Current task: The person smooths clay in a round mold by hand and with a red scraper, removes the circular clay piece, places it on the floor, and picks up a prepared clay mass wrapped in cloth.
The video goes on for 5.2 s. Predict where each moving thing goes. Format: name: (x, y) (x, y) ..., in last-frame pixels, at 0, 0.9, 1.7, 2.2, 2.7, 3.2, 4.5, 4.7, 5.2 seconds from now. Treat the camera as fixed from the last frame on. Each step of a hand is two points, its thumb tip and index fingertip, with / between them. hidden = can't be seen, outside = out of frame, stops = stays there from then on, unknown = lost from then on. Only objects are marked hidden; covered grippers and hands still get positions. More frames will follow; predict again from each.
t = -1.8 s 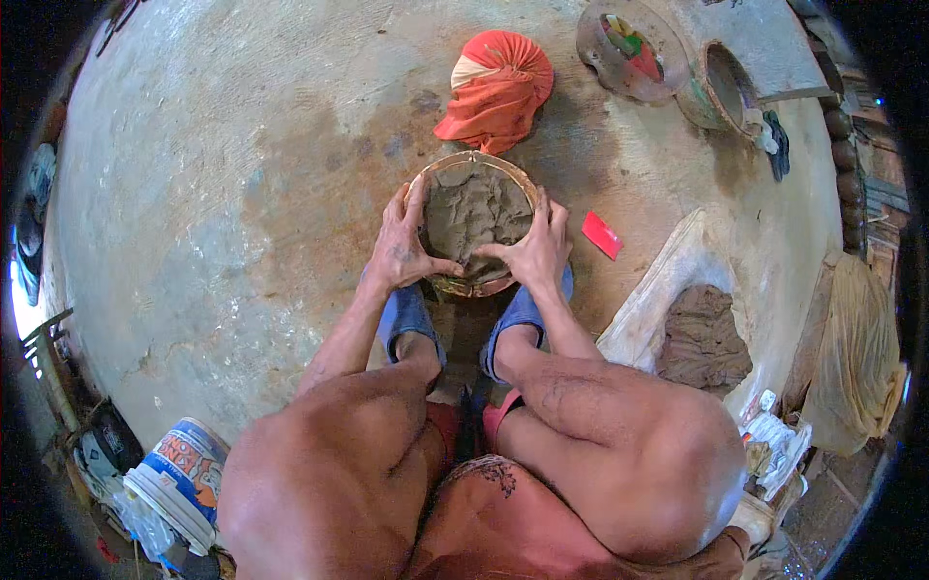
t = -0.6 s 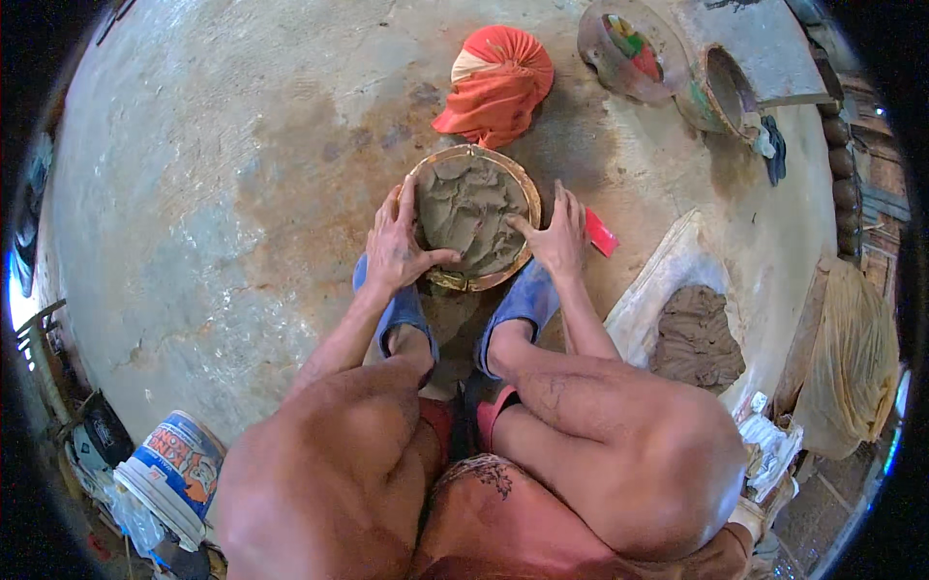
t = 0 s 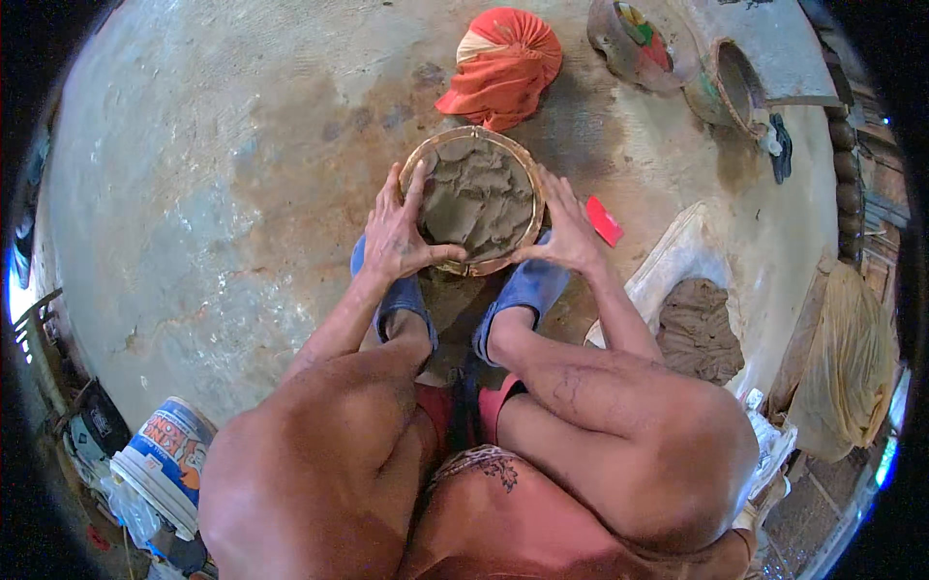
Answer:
left hand: (458, 255)/(419, 159) (464, 248)/(419, 159) (450, 246)/(394, 161) (431, 261)/(401, 164) (444, 260)/(408, 161) (448, 244)/(399, 158) (428, 208)/(401, 158) (420, 206)/(395, 161) (478, 134)/(482, 123)
right hand: (518, 258)/(544, 168) (481, 243)/(536, 170) (478, 230)/(541, 153) (483, 228)/(541, 152) (470, 260)/(511, 171) (458, 251)/(502, 165) (497, 188)/(558, 134) (497, 192)/(549, 134) (539, 160)/(528, 156)

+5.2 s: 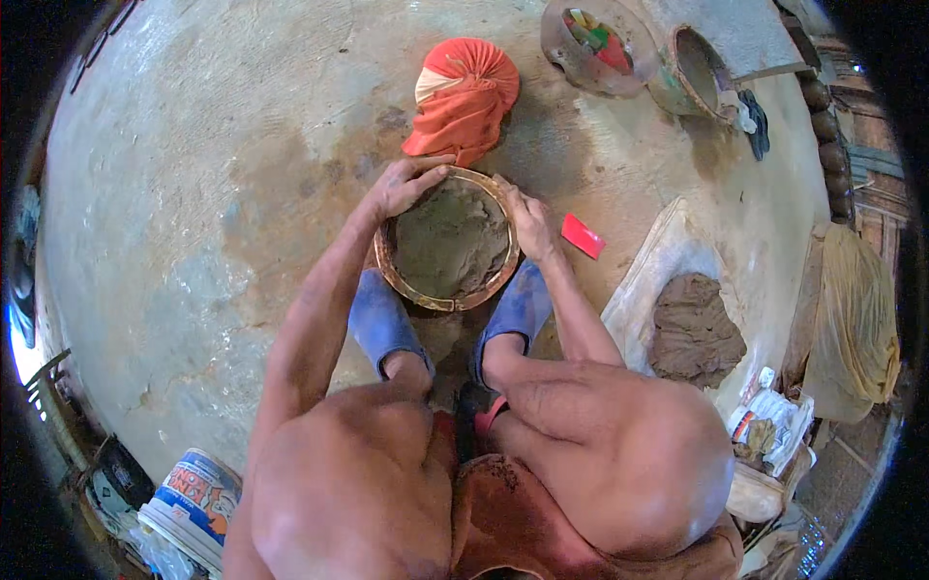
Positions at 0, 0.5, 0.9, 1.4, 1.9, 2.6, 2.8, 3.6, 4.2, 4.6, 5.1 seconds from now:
left hand: (449, 170)/(453, 157) (443, 159)/(447, 162) (433, 150)/(443, 163) (436, 146)/(458, 162) (427, 224)/(411, 186) (429, 267)/(376, 196) (429, 283)/(380, 213) (410, 279)/(354, 236) (435, 301)/(373, 230) (437, 309)/(375, 233) (437, 309)/(386, 237)
right hand: (513, 186)/(503, 181) (486, 152)/(504, 152) (468, 143)/(488, 139) (468, 127)/(485, 128) (441, 143)/(453, 135) (398, 152)/(394, 129) (390, 152)/(381, 127) (337, 278)/(322, 210) (426, 183)/(447, 121) (425, 196)/(430, 139) (367, 256)/(356, 210)

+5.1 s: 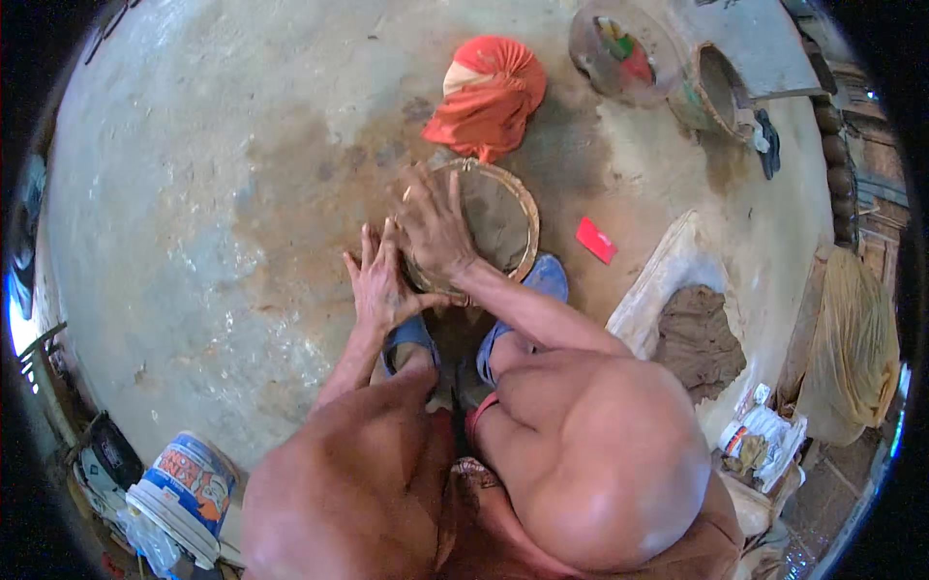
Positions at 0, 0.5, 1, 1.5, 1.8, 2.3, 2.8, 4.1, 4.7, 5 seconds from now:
red plastic scraper: (595, 239) (595, 239) (595, 239) (595, 239) (595, 239) (590, 238) (698, 176) (549, 236) (615, 259) (643, 230)
left hand: (442, 305)/(395, 230) (443, 301)/(387, 223) (453, 160)/(453, 152) (463, 155)/(467, 158) (465, 167)/(467, 159) (466, 165)/(471, 159) (457, 162)/(461, 156) (459, 157)/(464, 155) (524, 175)/(530, 175) (523, 178)/(528, 178)
right hand: (377, 248)/(369, 200) (410, 265)/(415, 191) (517, 200)/(527, 187) (515, 200)/(525, 188) (519, 193)/(521, 183) (595, 254)/(597, 236) (708, 193)/(706, 185) (531, 235)/(536, 240) (604, 248)/(604, 252) (614, 216)/(612, 219)

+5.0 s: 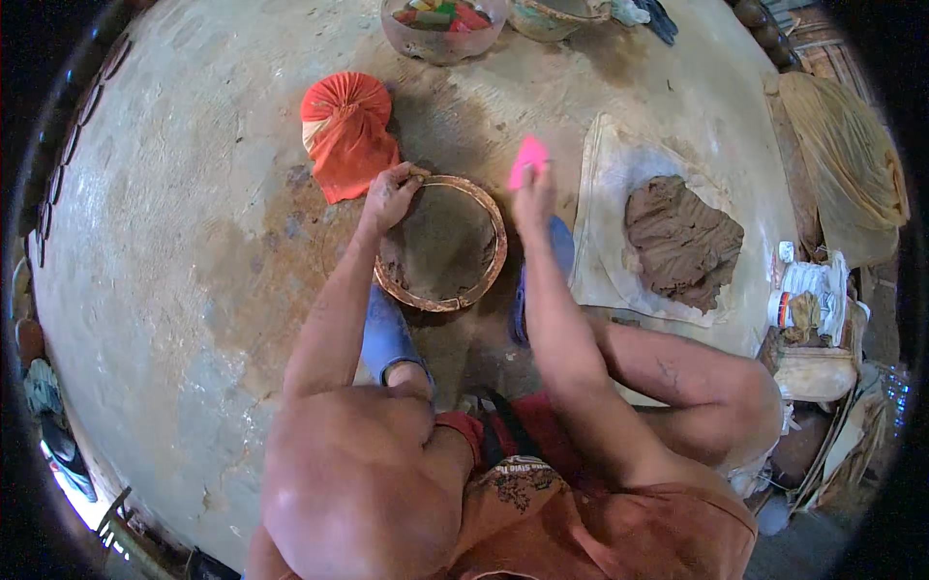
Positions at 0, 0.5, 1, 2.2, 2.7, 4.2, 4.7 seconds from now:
red plastic scraper: (528, 162) (493, 159) (503, 211) (444, 178) (406, 169) (310, 285) (285, 276)
left hand: (409, 184)/(416, 180) (410, 187)/(417, 181) (417, 188)/(420, 182) (317, 175)/(337, 176) (298, 176)/(328, 180) (390, 298)/(307, 287) (388, 298)/(305, 288)
right hand: (506, 166)/(511, 170) (492, 166)/(496, 171) (507, 221)/(500, 221) (451, 186)/(442, 183) (418, 179)/(424, 179) (343, 254)/(328, 258) (325, 249)/(304, 257)

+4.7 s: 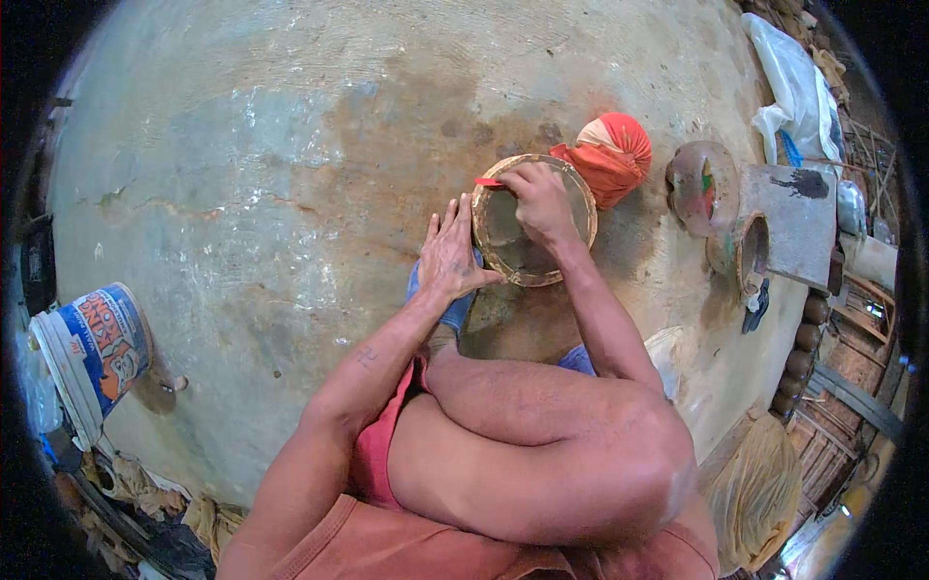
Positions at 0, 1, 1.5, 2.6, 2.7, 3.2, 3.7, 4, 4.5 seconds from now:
red plastic scraper: (491, 183) (547, 177) (550, 196) (569, 239) (558, 246) (511, 229) (576, 208) (535, 212) (581, 186)
left hand: (500, 281)/(464, 197) (500, 285)/(477, 197) (497, 286)/(493, 209) (503, 284)/(476, 194) (503, 283)/(475, 195) (488, 258)/(492, 216) (467, 242)/(464, 212) (484, 253)/(471, 219) (491, 254)/(479, 215)
right hand: (516, 202)/(500, 184) (568, 191)/(554, 175) (577, 202)/(559, 186) (583, 256)/(579, 236) (568, 269)/(566, 247) (506, 249)/(510, 236) (580, 227)/(581, 212) (540, 242)/(541, 225) (578, 204)/(576, 195)

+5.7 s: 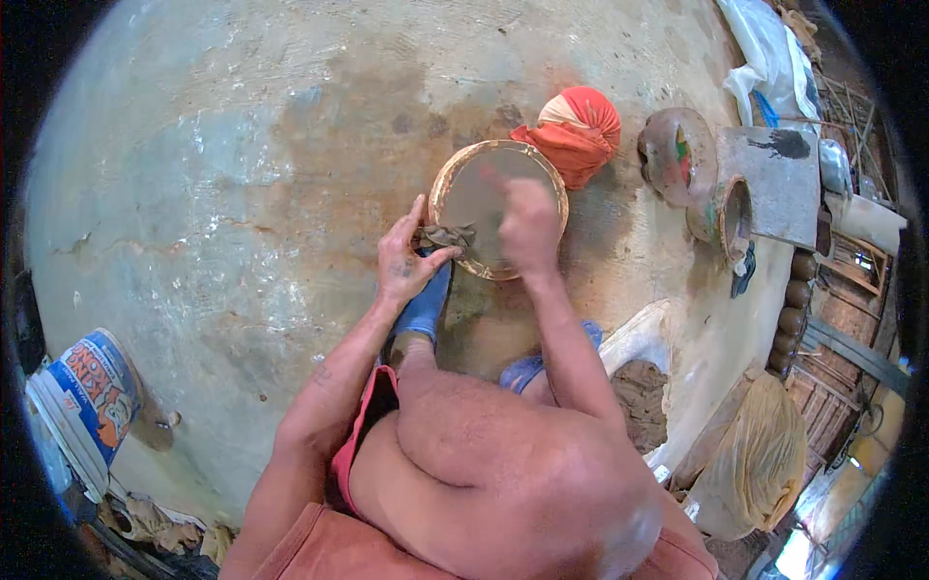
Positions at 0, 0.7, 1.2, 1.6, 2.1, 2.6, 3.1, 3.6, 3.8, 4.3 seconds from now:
red plastic scraper: (493, 178) (573, 197) (563, 222) (483, 221) (519, 157) (454, 202) (524, 278) (493, 186) (483, 262) (470, 213)
small lump of clay: (443, 238) (457, 236) (452, 236) (453, 238) (396, 220) (401, 231) (409, 232) (406, 235) (406, 237) (438, 232)
left hand: (459, 249)/(427, 192) (463, 251)/(440, 193) (460, 252)/(446, 199) (458, 252)/(452, 210) (405, 221)/(401, 196) (391, 215)/(400, 207) (402, 217)/(408, 208) (408, 222)/(411, 215) (404, 220)/(407, 215) (451, 205)/(459, 201)
right hand: (520, 202)/(509, 188) (570, 219)/(566, 211) (563, 237)/(562, 233) (477, 249)/(477, 238) (522, 175)/(522, 172) (485, 208)/(471, 194) (543, 265)/(529, 258) (518, 202)/(510, 190) (514, 265)/(501, 253) (488, 220)/(479, 205)

